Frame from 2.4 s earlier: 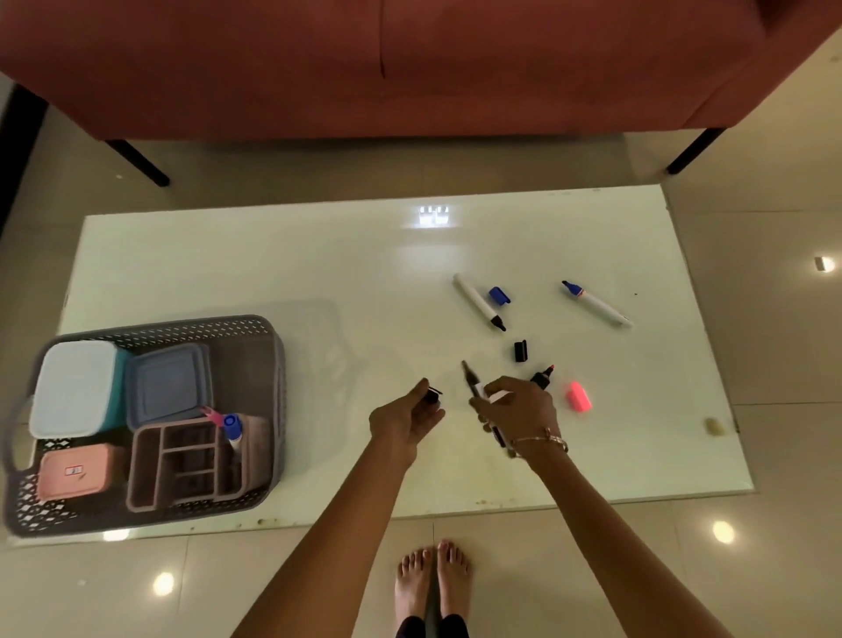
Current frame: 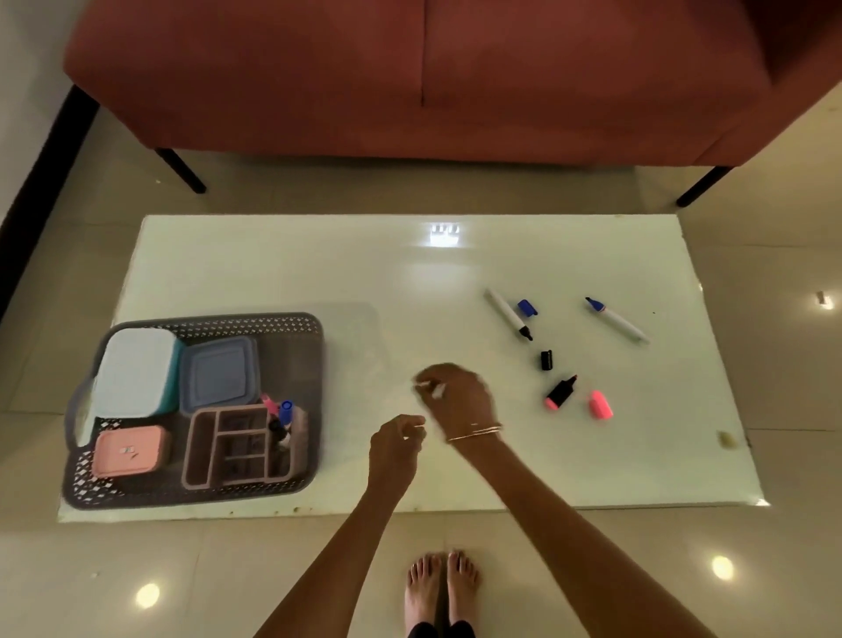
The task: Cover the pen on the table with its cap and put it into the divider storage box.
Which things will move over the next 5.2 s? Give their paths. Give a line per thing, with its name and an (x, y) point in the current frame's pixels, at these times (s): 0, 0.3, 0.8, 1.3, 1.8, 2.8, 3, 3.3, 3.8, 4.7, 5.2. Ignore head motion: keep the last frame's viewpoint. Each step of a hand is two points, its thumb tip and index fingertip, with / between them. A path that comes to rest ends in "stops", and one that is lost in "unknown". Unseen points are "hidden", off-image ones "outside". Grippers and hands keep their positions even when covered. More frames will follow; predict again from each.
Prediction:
black and pink highlighter: (560, 393) (560, 393) (564, 393) (529, 391) (496, 399) (309, 422) (208, 392) (179, 435) hidden hidden hidden
pink highlighter cap: (600, 405) (600, 405) (604, 396) (564, 395) (541, 397) (345, 397) (250, 368) (197, 417) (202, 419) (210, 423) (210, 423)
black marker cap: (546, 359) (546, 359) (546, 359) (546, 359) (546, 359) (546, 359) (546, 359) (546, 359) (546, 359) (545, 361) (558, 344)
left hand: (425, 427)/(432, 420) (540, 398)/(529, 384) (572, 398)/(559, 386) (542, 407)/(537, 383) (503, 413)/(497, 390) (338, 439)/(314, 392) (272, 453)/(276, 432) (180, 465)/(179, 446) (153, 448)/(156, 434) (481, 342)/(505, 317) (487, 344)/(502, 333)
right hand: (418, 386)/(414, 383) (594, 401)/(613, 397) (597, 395)/(601, 398) (562, 412)/(557, 382) (543, 415)/(535, 385) (326, 413)/(321, 395) (232, 386)/(218, 366) (195, 411)/(185, 414) (197, 444)/(194, 436) (531, 362)/(551, 351) (547, 351)/(552, 341)

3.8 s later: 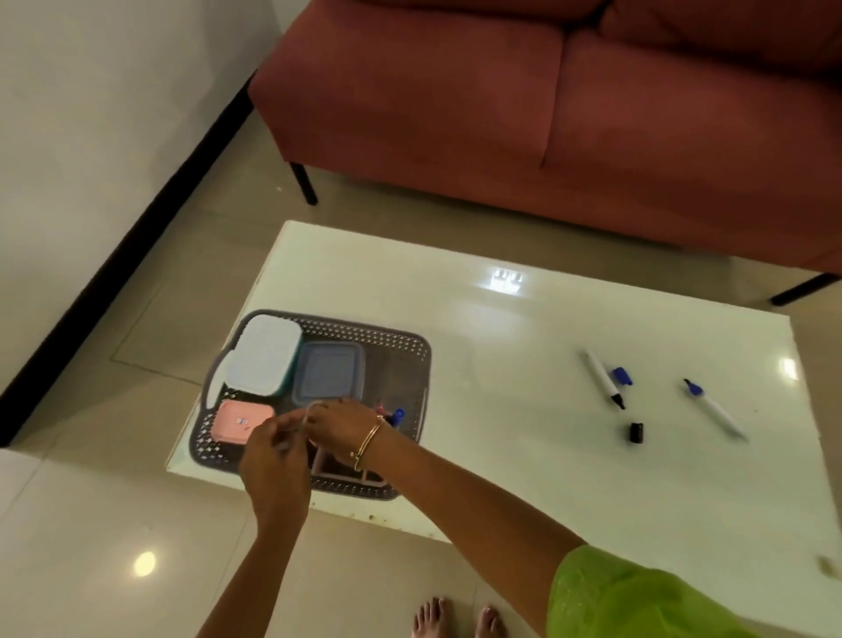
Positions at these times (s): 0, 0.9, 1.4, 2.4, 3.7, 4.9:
white marker with black tip: (604, 378) (601, 381) (599, 394) (542, 396) hidden (312, 432)
black marker cap: (635, 433) (635, 433) (654, 419) (579, 385) hidden (314, 409)
white marker with blue tip: (716, 409) (716, 409) (716, 409) (716, 409) (716, 409) (659, 409)
blue marker cap: (621, 376) (621, 376) (621, 376) (621, 376) (621, 376) (608, 398)
left hand: (297, 427)/(299, 416) (572, 400)/(600, 380) (580, 402)/(598, 395) (546, 401)/(546, 389) (365, 398)/(375, 371) (623, 399)/(618, 392)
right hand: (316, 432)/(312, 424) (623, 431)/(644, 425) (643, 424)/(649, 415) (573, 395)/(566, 381) (395, 404)/(386, 401) (656, 411)/(645, 401)

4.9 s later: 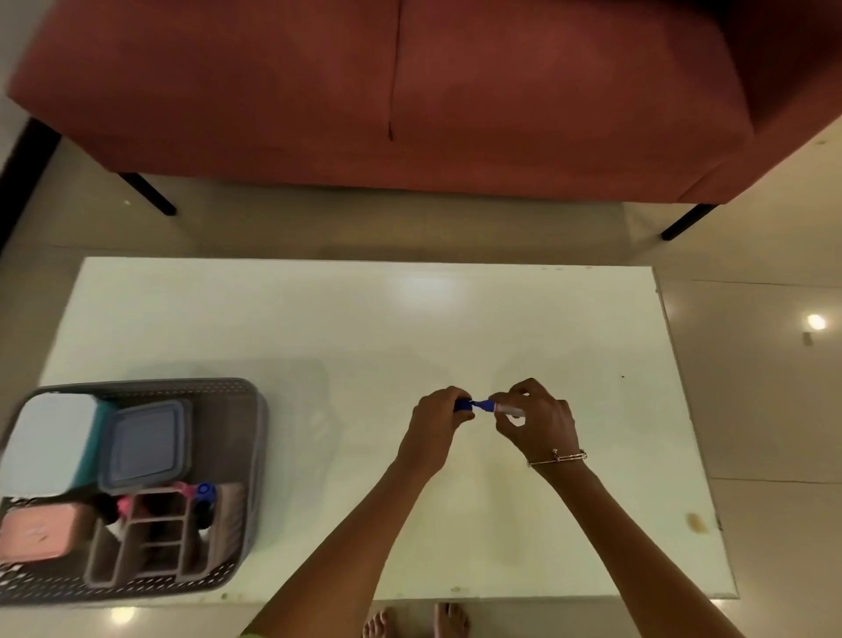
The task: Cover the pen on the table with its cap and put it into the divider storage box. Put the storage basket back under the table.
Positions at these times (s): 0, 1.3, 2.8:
white marker with blue tip: (509, 410) (210, 532) (210, 559)
blue marker cap: (462, 405) (236, 504) (224, 560)
gray storage basket: (125, 489) (125, 489) (168, 477)
left hand: (469, 410)/(467, 400) (65, 523)/(96, 463) outside
right hand: (502, 416)/(491, 407) (194, 545)/(203, 520) (244, 486)/(249, 475)

